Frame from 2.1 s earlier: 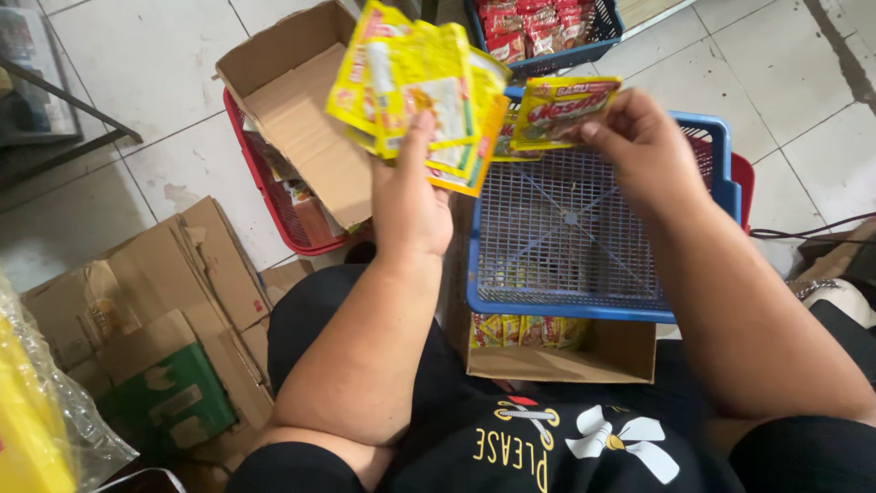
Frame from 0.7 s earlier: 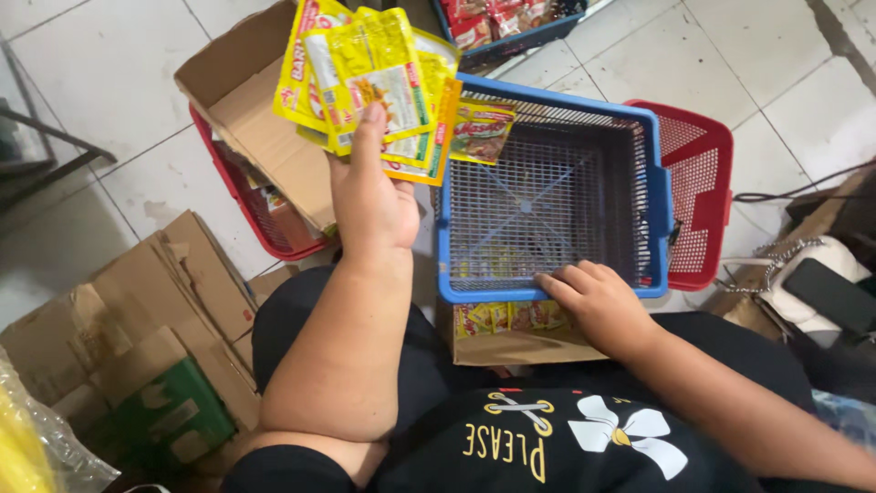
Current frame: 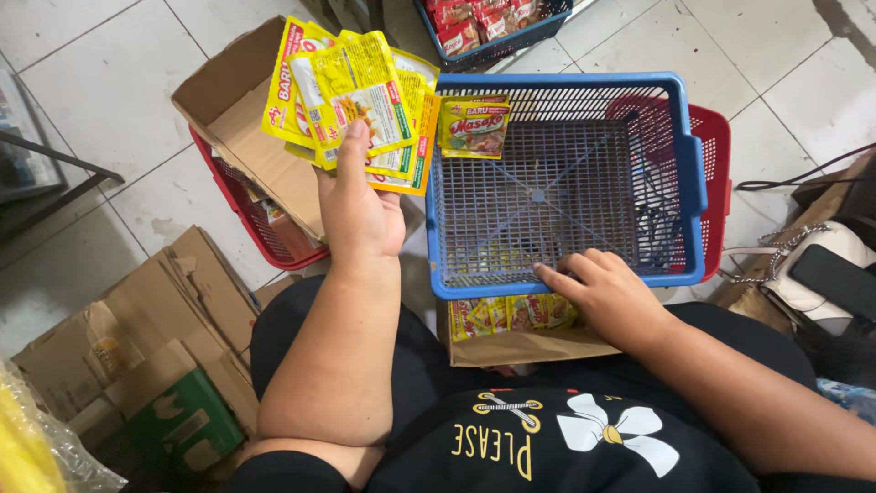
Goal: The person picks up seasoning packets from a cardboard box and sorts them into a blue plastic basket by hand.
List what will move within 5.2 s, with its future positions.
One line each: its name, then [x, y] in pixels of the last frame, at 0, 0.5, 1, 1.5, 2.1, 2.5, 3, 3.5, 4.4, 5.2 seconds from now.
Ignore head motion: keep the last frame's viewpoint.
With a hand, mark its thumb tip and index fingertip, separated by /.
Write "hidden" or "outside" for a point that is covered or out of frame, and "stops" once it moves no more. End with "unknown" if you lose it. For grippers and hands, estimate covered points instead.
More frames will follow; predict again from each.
bunch of yellow seasoning packets: [350, 104] [387, 111] [476, 149] [422, 117] [357, 99] [361, 99] [362, 97] [387, 101] [415, 106] [396, 107]
yellow Masako packet: [356, 96] [389, 101] [514, 121] [537, 118] [493, 152] [476, 133] [496, 123] hidden hidden hidden
yellow Masako packet: hidden hidden hidden hidden [383, 107] [386, 106] [389, 103] [413, 115] [479, 135] [508, 142]
orange Masako packet: [418, 151] [443, 166] [506, 220] [469, 198] [428, 151] [432, 146] [432, 150] [453, 158] [458, 200] [434, 148]
left hand: [352, 129]/[335, 104] [387, 134]/[371, 102] [476, 171]/[476, 130] [437, 137]/[429, 103] [361, 121]/[344, 91] [362, 121]/[354, 89] [367, 119]/[356, 90] [399, 126]/[382, 91] [427, 137]/[426, 99] [377, 126]/[377, 99]
right hand: [575, 294]/[538, 265] [550, 291]/[550, 240] [556, 134]/[567, 110] [549, 169]/[569, 141] [527, 151]/[523, 137] [481, 140]/[487, 108] [493, 149]/[534, 120] [526, 96]/[533, 86] [499, 146]/[519, 114] [529, 148]/[552, 108]

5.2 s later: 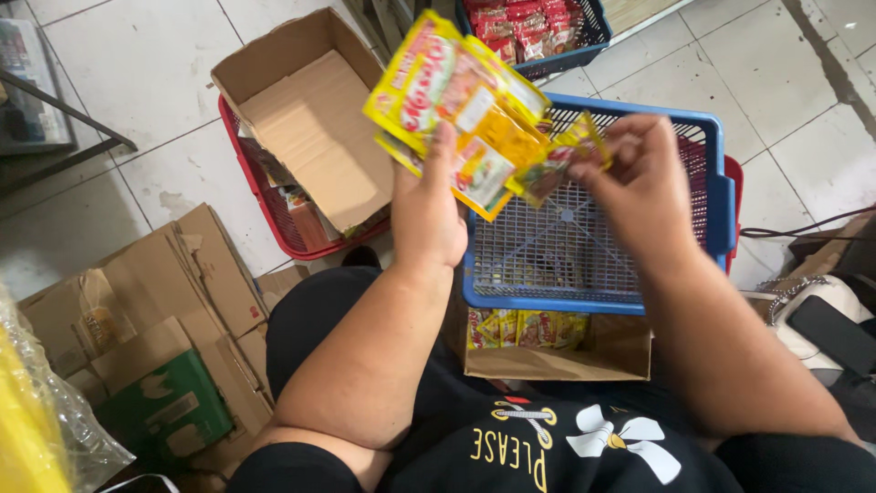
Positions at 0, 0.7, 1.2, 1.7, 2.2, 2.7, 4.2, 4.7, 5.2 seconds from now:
bunch of yellow seasoning packets: [456, 112] [424, 108] [458, 100] [454, 108] [404, 95] [425, 100] [405, 91] [423, 102] [453, 100]
yellow Masako packet: [558, 160] [525, 152] hidden hidden hidden hidden hidden hidden hidden
orange Masako packet: [487, 157] [468, 139] [499, 161] [561, 130] [506, 157] [503, 159] [498, 156] hidden hidden
yellow Masako packet: hidden hidden [437, 90] [441, 95] [382, 87] [404, 85] [548, 136] [515, 156] [513, 158]
yellow Masako packet: hidden hidden hidden hidden hidden hidden [391, 86] [412, 92] [441, 93]
left hand: [438, 129]/[435, 102] [405, 126]/[404, 96] [443, 130]/[441, 108] [440, 134]/[450, 113] [385, 123]/[393, 105] [411, 124]/[418, 105] [428, 119]/[405, 90] [445, 130]/[420, 94] [471, 136]/[445, 96]
right hand: [579, 168]/[608, 133] [525, 157]/[540, 130] [539, 177]/[548, 157] [595, 171]/[601, 162] [527, 166]/[523, 159] [516, 160]/[526, 142] [572, 138]/[573, 136] [507, 177]/[546, 164] [556, 128]/[577, 116]

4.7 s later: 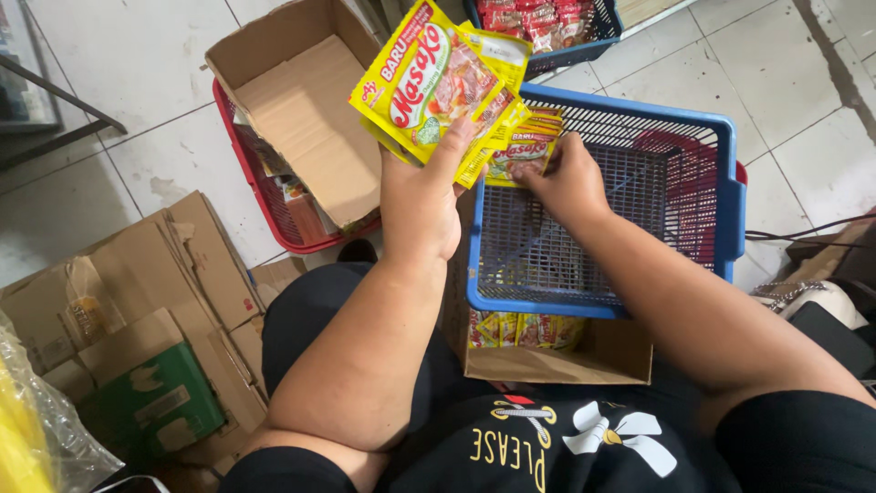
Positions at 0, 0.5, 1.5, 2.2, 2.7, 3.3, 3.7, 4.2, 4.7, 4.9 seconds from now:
bunch of yellow seasoning packets: [438, 93] [470, 92] [502, 150] [436, 91] [516, 133] [466, 118] [482, 123] [500, 131] [535, 169] [531, 174]
yellow Masako packet: [426, 82] [454, 83] [567, 127] [524, 161] [529, 159] [539, 154] stops
yellow Masako packet: hidden hidden hidden [438, 94] [528, 142] [623, 121] [585, 138] [608, 127] stops
yellow Masako packet: hidden hidden hidden hidden hidden [470, 102] [490, 105] [529, 130] [683, 142] [623, 173]
left hand: [461, 124]/[434, 84] [487, 131]/[460, 88] [527, 184]/[520, 133] [464, 125]/[428, 89] [534, 173]/[518, 122] [447, 123]/[454, 101] [459, 126]/[463, 102] [505, 141]/[501, 109] [528, 164]/[532, 140] [539, 166]/[551, 143]
right hand: [516, 172]/[556, 160] [575, 125]/[597, 113] [593, 143]/[595, 135] [536, 178]/[555, 176] [593, 145]/[604, 131] [635, 139]/[641, 125] [594, 151]/[602, 147] [624, 138]/[642, 129] [700, 158]/[709, 150] [652, 204]/[646, 201]

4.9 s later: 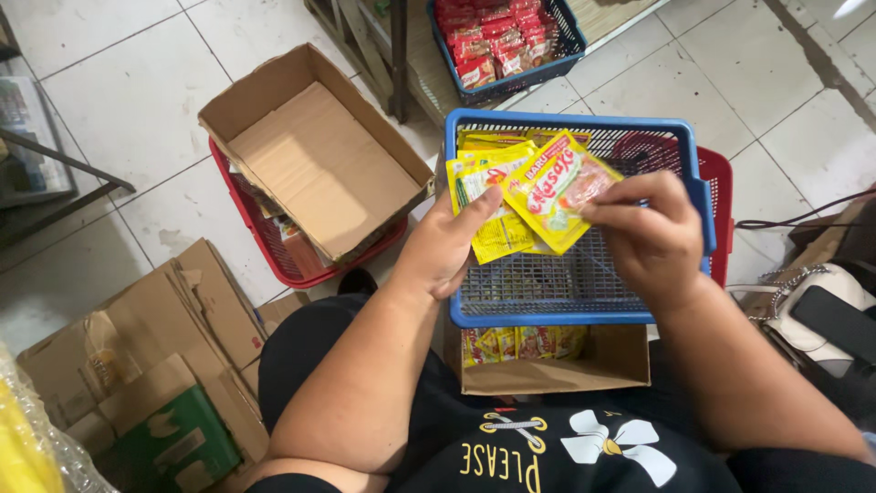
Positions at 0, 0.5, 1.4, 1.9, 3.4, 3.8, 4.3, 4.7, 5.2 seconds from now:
bunch of yellow seasoning packets: [490, 199] [514, 213] [492, 189] [474, 175] [489, 183] [473, 176] [461, 165] stops
yellow Masako packet: [561, 192] [554, 236] [610, 149] [617, 144] stops
yellow Masako packet: hidden hidden [483, 194] [467, 180] [516, 195] [524, 198] [528, 189] [542, 191] [556, 164]
left hand: [494, 192]/[506, 168] [532, 237]/[519, 194] [498, 204]/[487, 170] [484, 187]/[473, 153] [471, 179]/[485, 163] [491, 194]/[486, 164] [465, 180]/[474, 164] [461, 181]/[465, 161] [451, 176]/[447, 155]
right hand: [604, 214]/[594, 213] [591, 217]/[584, 194] [635, 145]/[652, 131] [589, 194]/[574, 152] [557, 202]/[549, 194] [548, 227]/[560, 202] [569, 221]/[563, 203] [570, 191]/[572, 179] [581, 174]/[592, 169]

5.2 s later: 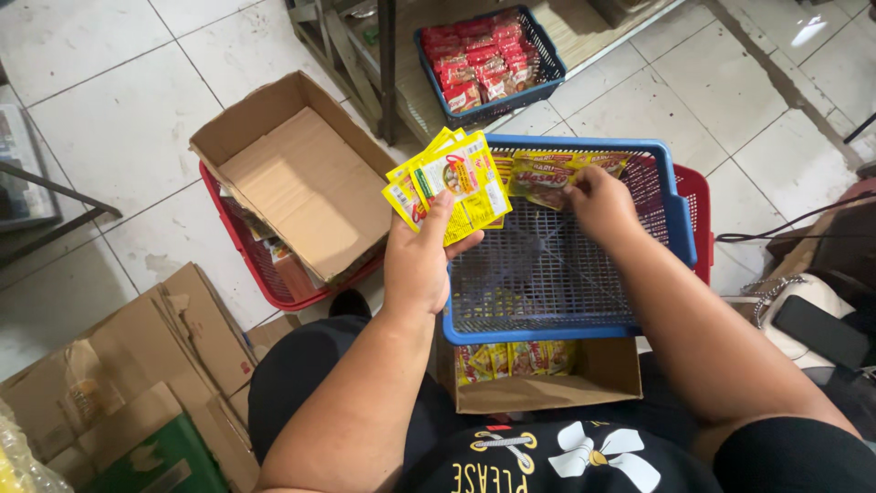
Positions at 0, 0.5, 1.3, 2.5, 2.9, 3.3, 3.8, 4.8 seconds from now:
bunch of yellow seasoning packets: [448, 185] [450, 183] [462, 195] [428, 181] [437, 181] [460, 193] [464, 191] [434, 180]
yellow Masako packet: [542, 181] [541, 175] hidden [537, 159] hidden hidden hidden hidden
yellow Masako packet: [458, 188] [463, 185] [529, 189] [550, 188] [536, 180] [541, 175] [541, 175] hidden
yellow Masako packet: hidden hidden hidden [436, 185] [444, 185] [464, 192] [530, 208] [535, 183]
left hand: [442, 196]/[437, 176] [443, 195]/[442, 174] [448, 195]/[471, 186] [436, 200]/[427, 176] [444, 201]/[438, 177] [450, 207]/[457, 185] [442, 196]/[464, 182] [403, 192]/[419, 173]
right hand: [567, 190]/[577, 185] [560, 188]/[582, 169] [564, 196]/[568, 192] [570, 194]/[569, 190] [550, 194]/[565, 192] [567, 170]/[585, 169] [569, 212]/[574, 203] [558, 180]/[569, 170]

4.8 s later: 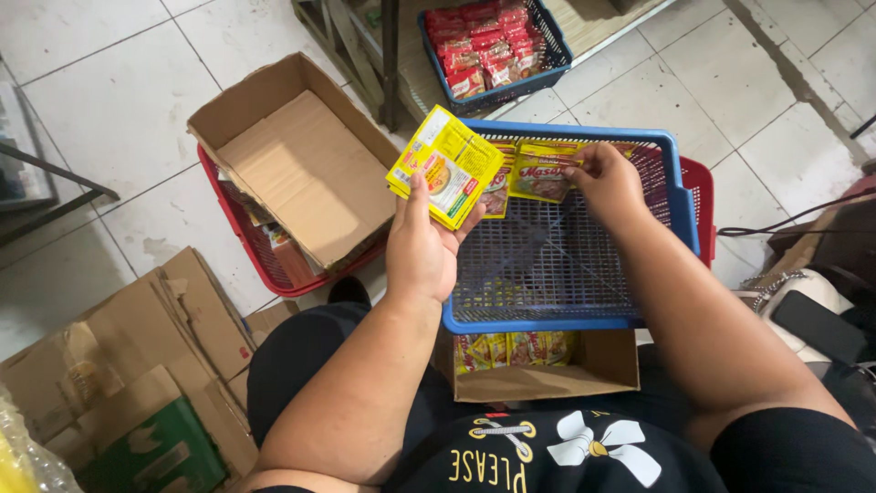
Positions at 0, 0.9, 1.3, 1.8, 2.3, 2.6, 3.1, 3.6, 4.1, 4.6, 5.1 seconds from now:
bunch of yellow seasoning packets: [443, 167] [480, 181] [473, 183] [477, 185] [528, 220] [561, 217] [532, 182] [535, 209] [559, 216] [546, 172] [535, 179]
yellow Masako packet: [446, 170] [487, 188] [522, 176] [538, 168] [530, 222] [561, 224] [576, 223] [571, 207] [559, 216] [546, 172] [535, 179]
left hand: [412, 179]/[429, 159] [450, 178]/[471, 166] [443, 177]/[475, 166] [425, 177]/[485, 165] [512, 237]/[517, 225] [503, 207]/[504, 159] [496, 207]/[511, 188] [531, 234]/[531, 198] [522, 238]/[513, 209] [484, 202]/[471, 165] [469, 194]/[457, 163]
right hand: [566, 172]/[578, 162] [566, 190]/[567, 180] [576, 188]/[581, 180] [581, 188]/[583, 183] [595, 187]/[553, 194] [588, 219]/[594, 185] [621, 203]/[626, 190] [614, 187]/[621, 179] [570, 220]/[563, 200] [551, 180]/[587, 159] [597, 312]/[595, 308]

